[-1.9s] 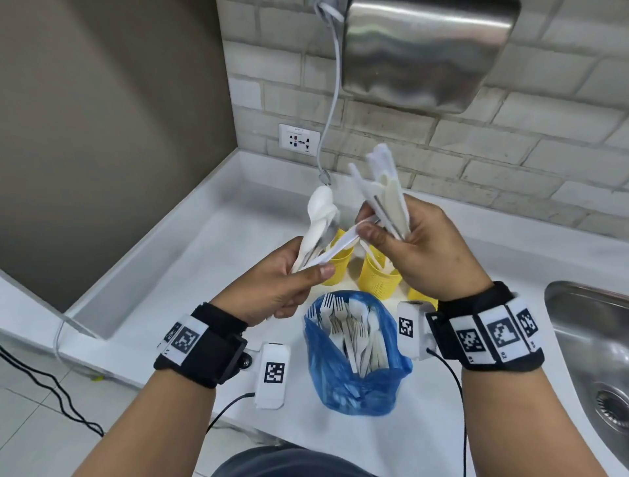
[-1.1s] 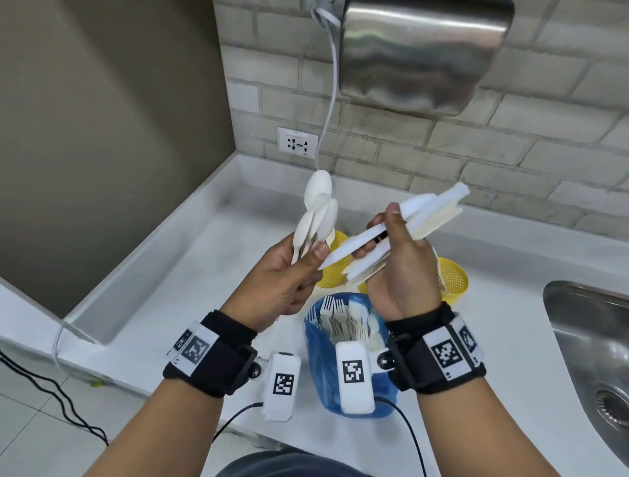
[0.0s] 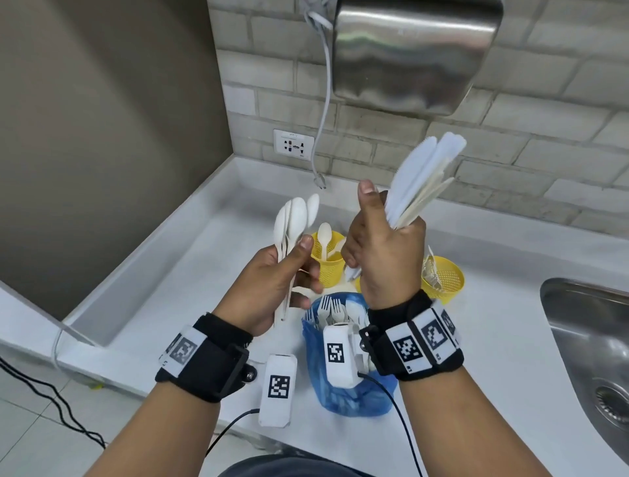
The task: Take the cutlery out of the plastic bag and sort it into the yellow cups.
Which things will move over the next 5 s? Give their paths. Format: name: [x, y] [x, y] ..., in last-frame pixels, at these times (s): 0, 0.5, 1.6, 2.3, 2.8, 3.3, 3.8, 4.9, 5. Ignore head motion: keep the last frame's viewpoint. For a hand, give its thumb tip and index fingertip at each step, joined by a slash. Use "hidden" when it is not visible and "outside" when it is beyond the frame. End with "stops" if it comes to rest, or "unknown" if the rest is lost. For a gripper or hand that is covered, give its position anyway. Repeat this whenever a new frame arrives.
bunch of white plastic knives: [405, 202] [358, 226] [499, 237] [395, 232] [381, 243] [378, 246] [394, 243] stops
bunch of white plastic spoons: [291, 239] [283, 249] [341, 250] [350, 249] [349, 235] [340, 230] [348, 235] [391, 251] [396, 249]
left hand: [310, 236]/[317, 260] [303, 238]/[320, 256] [356, 250]/[358, 271] [364, 253]/[374, 258] [363, 238]/[378, 244] [353, 232]/[366, 240] [366, 238]/[361, 249] [404, 248]/[397, 286] [407, 253]/[405, 285]
right hand: [362, 186]/[374, 223] [326, 217]/[327, 239] [473, 218]/[461, 232] [385, 230]/[393, 241] [367, 241]/[380, 255] [382, 239]/[387, 235] [408, 228]/[403, 211] [414, 233]/[401, 244] [411, 236]/[404, 256]

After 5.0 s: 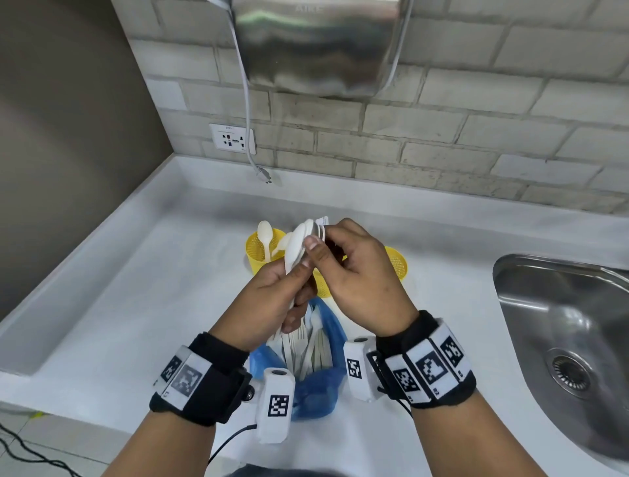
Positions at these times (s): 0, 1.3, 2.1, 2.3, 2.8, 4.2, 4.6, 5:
bunch of white plastic spoons: [300, 251] [297, 267] [304, 241] [295, 238] [250, 205] [268, 241] stops
left hand: [313, 253]/[308, 290] [343, 288]/[331, 307] [321, 263]/[314, 255] [310, 254]/[303, 251] [267, 207]/[249, 198] [287, 255]/[256, 208] [289, 258]/[253, 208] [280, 251]/[256, 220]
right hand: [312, 236]/[314, 256] [311, 246]/[296, 225] [300, 226]/[300, 226] [301, 230]/[301, 214] [287, 270]/[279, 262] [314, 288]/[317, 281] [314, 287]/[316, 278] [316, 290]/[312, 283]

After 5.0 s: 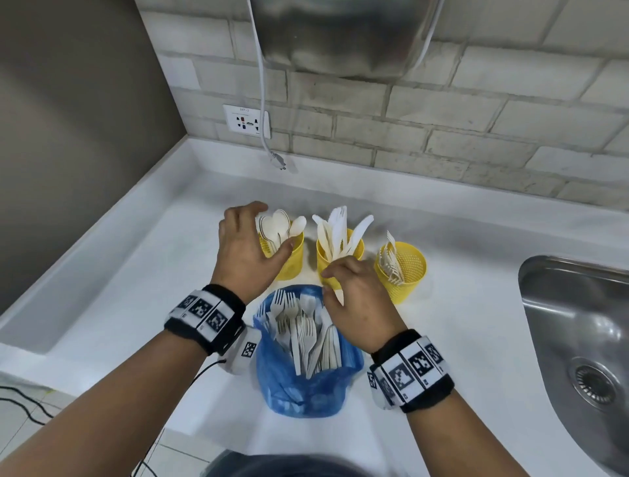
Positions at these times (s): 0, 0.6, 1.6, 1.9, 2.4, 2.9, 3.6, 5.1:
bunch of mixed white plastic cutlery: [307, 333] [307, 333] [294, 343] [294, 336] [295, 335] [295, 332] [293, 330] [287, 320]
blue plastic bag: [307, 366] [304, 368] [298, 396] [300, 393] [306, 388] stops
left hand: [291, 244]/[267, 210] [279, 415]/[287, 394] [279, 351]/[255, 356] [281, 338]/[268, 347] [286, 344]/[277, 350] [286, 347]/[281, 345] [284, 328]/[277, 325] [298, 324]/[282, 302]
right hand: [328, 288]/[324, 280] [318, 392]/[313, 396] [297, 374]/[318, 382] [301, 361]/[309, 358] [308, 349]/[320, 358] [310, 340]/[324, 346] [314, 345]/[331, 348] [302, 322]/[317, 311]

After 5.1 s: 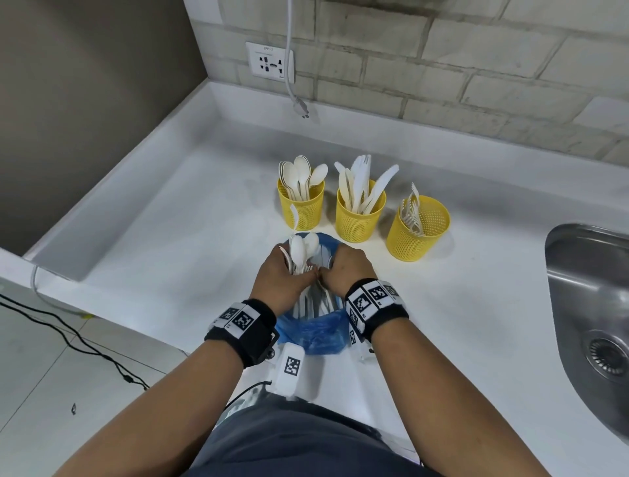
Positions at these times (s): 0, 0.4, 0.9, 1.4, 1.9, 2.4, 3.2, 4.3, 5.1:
bunch of mixed white plastic cutlery: [304, 266] [295, 256] [313, 255] [321, 251] [327, 249] [325, 218] [336, 196] [332, 206] [325, 193]
left hand: [315, 270]/[300, 248] [307, 255]/[294, 240] [338, 275]/[311, 237] [341, 274]/[328, 244] [354, 267]/[339, 230] [352, 230]/[344, 200] [383, 218]/[371, 206] [367, 235]/[361, 209] [347, 211]/[349, 191]
right hand: [319, 269]/[334, 261] [321, 267]/[336, 270] [332, 250]/[336, 252] [333, 216]/[343, 176] [340, 203]/[333, 203] [351, 223]/[361, 185] [337, 228]/[336, 207] [352, 210]/[330, 197] [362, 200]/[364, 185]

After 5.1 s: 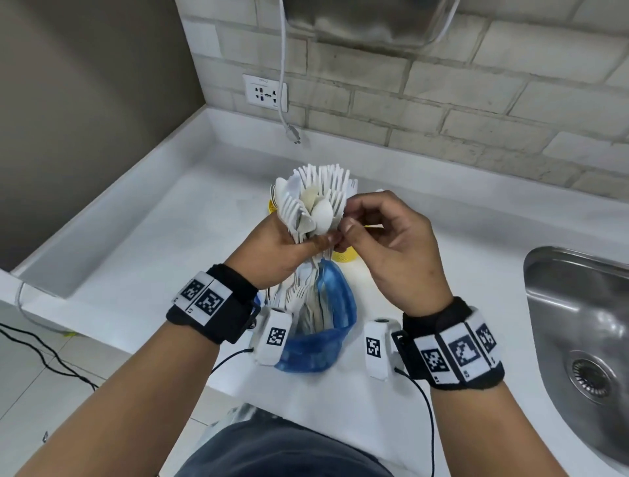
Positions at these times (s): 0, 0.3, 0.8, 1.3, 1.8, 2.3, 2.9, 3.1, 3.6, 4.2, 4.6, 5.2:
bunch of mixed white plastic cutlery: [311, 214] [299, 218] [281, 217] [269, 204] [271, 205] [262, 194] [259, 188] [263, 188] [261, 190] [257, 192] [256, 194] [245, 190]
bunch of white plastic forks: hidden hidden hidden hidden [300, 132] [329, 157] [308, 167] [293, 175] [327, 151] [298, 161] [293, 161] [310, 152]
left hand: [332, 232]/[334, 213] [297, 225]/[313, 209] [291, 243]/[281, 220] [287, 230]/[294, 211] [289, 227]/[296, 215] [279, 213]/[288, 203] [277, 207]/[287, 195] [281, 207]/[287, 189] [282, 211]/[291, 203] [280, 214]/[293, 212] [282, 217]/[294, 212] [278, 208]/[294, 208]
right hand: [345, 221]/[346, 208] [331, 225]/[329, 215] [306, 215]/[298, 205] [296, 189]/[287, 189] [312, 137]/[299, 136] [333, 157]/[325, 154] [309, 175]/[308, 168] [294, 183]/[287, 178] [327, 155]/[316, 155] [286, 169]/[284, 186] [269, 179]/[267, 183] [305, 141]/[297, 169]

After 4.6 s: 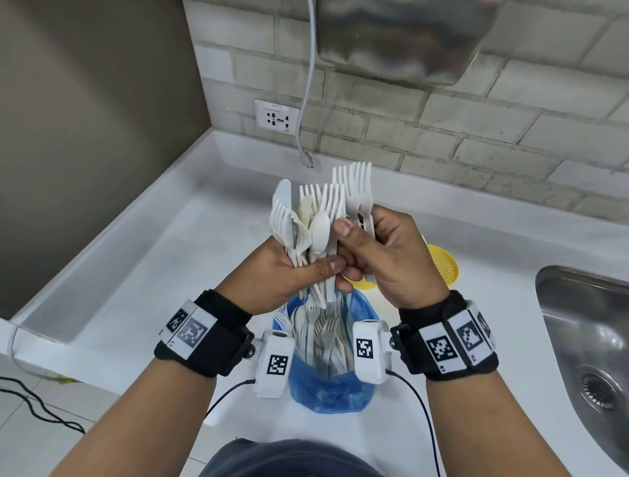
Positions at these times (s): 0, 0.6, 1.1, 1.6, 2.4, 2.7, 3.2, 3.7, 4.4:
bunch of white plastic forks: [359, 205] [377, 196] [375, 205] [419, 187] [415, 205] [391, 197] [381, 202] [381, 200] [426, 191]
left hand: [337, 258]/[347, 252] [332, 249]/[347, 248] [338, 245]/[347, 243] [329, 245]/[337, 254] [337, 257]/[349, 254] [336, 254]/[346, 244] [330, 257]/[341, 251] [331, 253]/[339, 250] [342, 260]/[358, 255]
right hand: [334, 223]/[329, 226] [373, 185]/[361, 212] [353, 197]/[331, 218] [391, 171]/[385, 194] [360, 188]/[370, 217] [353, 206]/[347, 205] [334, 214]/[339, 219] [347, 212]/[343, 208] [414, 175]/[400, 187]

